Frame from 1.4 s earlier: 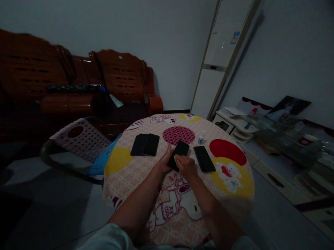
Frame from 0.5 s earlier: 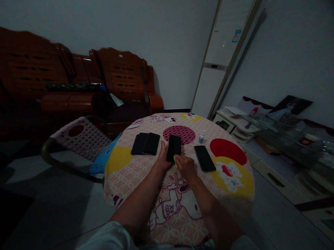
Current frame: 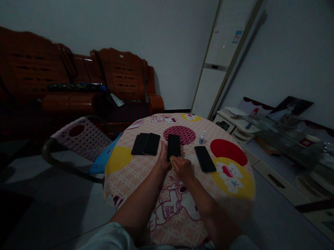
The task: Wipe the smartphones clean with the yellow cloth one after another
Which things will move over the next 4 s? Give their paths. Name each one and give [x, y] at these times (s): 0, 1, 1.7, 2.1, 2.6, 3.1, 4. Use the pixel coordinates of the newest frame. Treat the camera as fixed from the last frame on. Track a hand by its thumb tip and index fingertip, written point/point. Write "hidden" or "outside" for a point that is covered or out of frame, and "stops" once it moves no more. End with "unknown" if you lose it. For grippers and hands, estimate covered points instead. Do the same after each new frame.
smartphone with blue back: [174, 148] [173, 150] [177, 153] [179, 153] [181, 162] [180, 161] [178, 156]
yellow cloth: [172, 162] [174, 161] [174, 161] [174, 161] [186, 156] [191, 154] [184, 158]
left hand: [163, 141]/[177, 143] [164, 141]/[178, 144] [170, 142]/[183, 147] [171, 143]/[184, 148] [178, 147]/[190, 156] [177, 147]/[189, 154] [177, 148]/[180, 150]
right hand: [174, 161]/[170, 159] [176, 161]/[172, 160] [176, 160]/[173, 159] [176, 161]/[173, 160] [188, 153]/[185, 150] [194, 151]/[191, 148] [186, 155]/[182, 152]

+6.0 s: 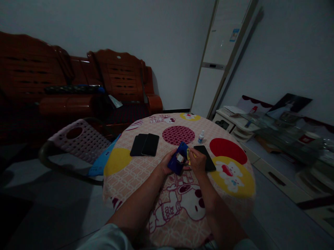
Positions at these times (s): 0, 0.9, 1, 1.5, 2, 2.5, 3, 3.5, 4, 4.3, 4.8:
left hand: [178, 149]/[185, 152] [183, 154]/[188, 159] [183, 154]/[189, 159] [182, 153]/[189, 159] [182, 153]/[190, 160] [181, 151]/[188, 157] [181, 152]/[188, 157] [181, 152]/[188, 159] [181, 152]/[186, 158] [181, 152]/[186, 157] [183, 154]/[190, 161]

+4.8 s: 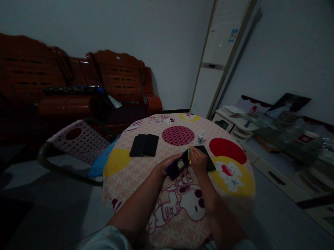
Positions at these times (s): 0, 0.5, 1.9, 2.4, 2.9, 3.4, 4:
smartphone with blue back: [178, 164] [177, 161] [175, 156] [176, 159] stops
yellow cloth: [189, 156] [189, 156] [187, 157] [184, 160] [184, 159] [187, 156] [189, 158]
left hand: [182, 155]/[190, 162] [178, 151]/[188, 157] [173, 147]/[184, 152] [174, 147]/[185, 155] [175, 148]/[186, 156] stops
right hand: [192, 151]/[188, 147] [193, 151]/[188, 151] [189, 152]/[186, 149] [185, 155]/[180, 154] [184, 156]/[180, 153] [189, 153]/[184, 150] [191, 152]/[186, 150]

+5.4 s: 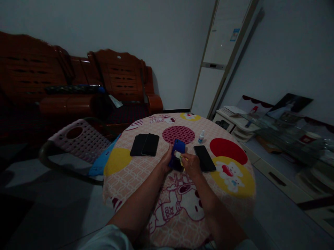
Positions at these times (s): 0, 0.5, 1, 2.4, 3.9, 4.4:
smartphone with blue back: [177, 155] [177, 155] [176, 153] [169, 149] [169, 150] [172, 151]
left hand: [171, 144]/[183, 148] [173, 144]/[184, 150] [170, 143]/[182, 147] [162, 142]/[176, 144] [163, 143]/[176, 144] [169, 144]/[174, 148]
right hand: [183, 157]/[179, 157] [184, 156]/[180, 155] [177, 160]/[172, 159] [178, 159]/[173, 158] [177, 158]/[173, 156] [179, 156]/[176, 153]

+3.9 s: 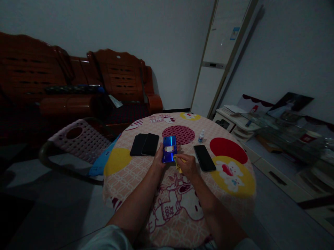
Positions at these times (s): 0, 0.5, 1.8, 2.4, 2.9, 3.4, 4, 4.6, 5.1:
smartphone with blue back: [169, 149] [172, 150] [177, 158] [176, 157] [181, 163] [180, 163] [180, 160] stops
yellow cloth: [178, 165] [179, 161] [186, 157] [185, 158] [192, 157] stops
left hand: [163, 143]/[176, 143] [169, 144]/[173, 147] [180, 150]/[182, 152] [179, 151]/[181, 152] [185, 155]/[187, 154] [188, 161]/[191, 153] [185, 164]/[191, 153] [183, 162]/[190, 154] [179, 155]/[188, 159]
right hand: [177, 158]/[173, 156] [179, 156]/[176, 153] [187, 151]/[184, 148] [185, 153]/[182, 150] [192, 148]/[190, 146] [192, 149]/[190, 147] [195, 148]/[192, 146] [194, 149]/[192, 146] [193, 149]/[190, 148]

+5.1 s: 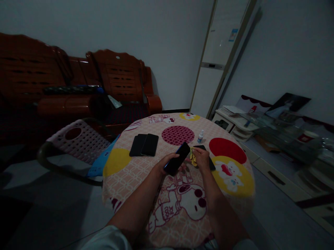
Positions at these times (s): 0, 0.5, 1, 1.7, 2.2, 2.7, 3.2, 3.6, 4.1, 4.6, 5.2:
smartphone with blue back: [177, 159] [177, 160] [175, 160] [172, 155] [169, 152] [168, 152] [168, 151] [167, 149] [171, 154] [172, 156] [172, 157]
yellow cloth: [193, 158] [191, 158] [189, 158] [183, 162] [181, 165] [178, 164] [163, 167] [174, 162] [180, 163] stops
left hand: [178, 156]/[187, 159] [177, 149]/[187, 155] [176, 151]/[182, 154] [172, 149]/[178, 150] [167, 146]/[175, 143] [163, 146]/[170, 143] [163, 147]/[169, 143] [163, 145]/[169, 142] [169, 144]/[175, 149] [172, 145]/[178, 151] [172, 146]/[177, 151]
right hand: [192, 150]/[190, 148] [191, 150]/[190, 148] [188, 150]/[187, 148] [181, 157]/[179, 153] [178, 159]/[176, 156] [177, 158]/[175, 155] [165, 167]/[160, 164] [176, 159]/[171, 155] [180, 156]/[176, 153] stops

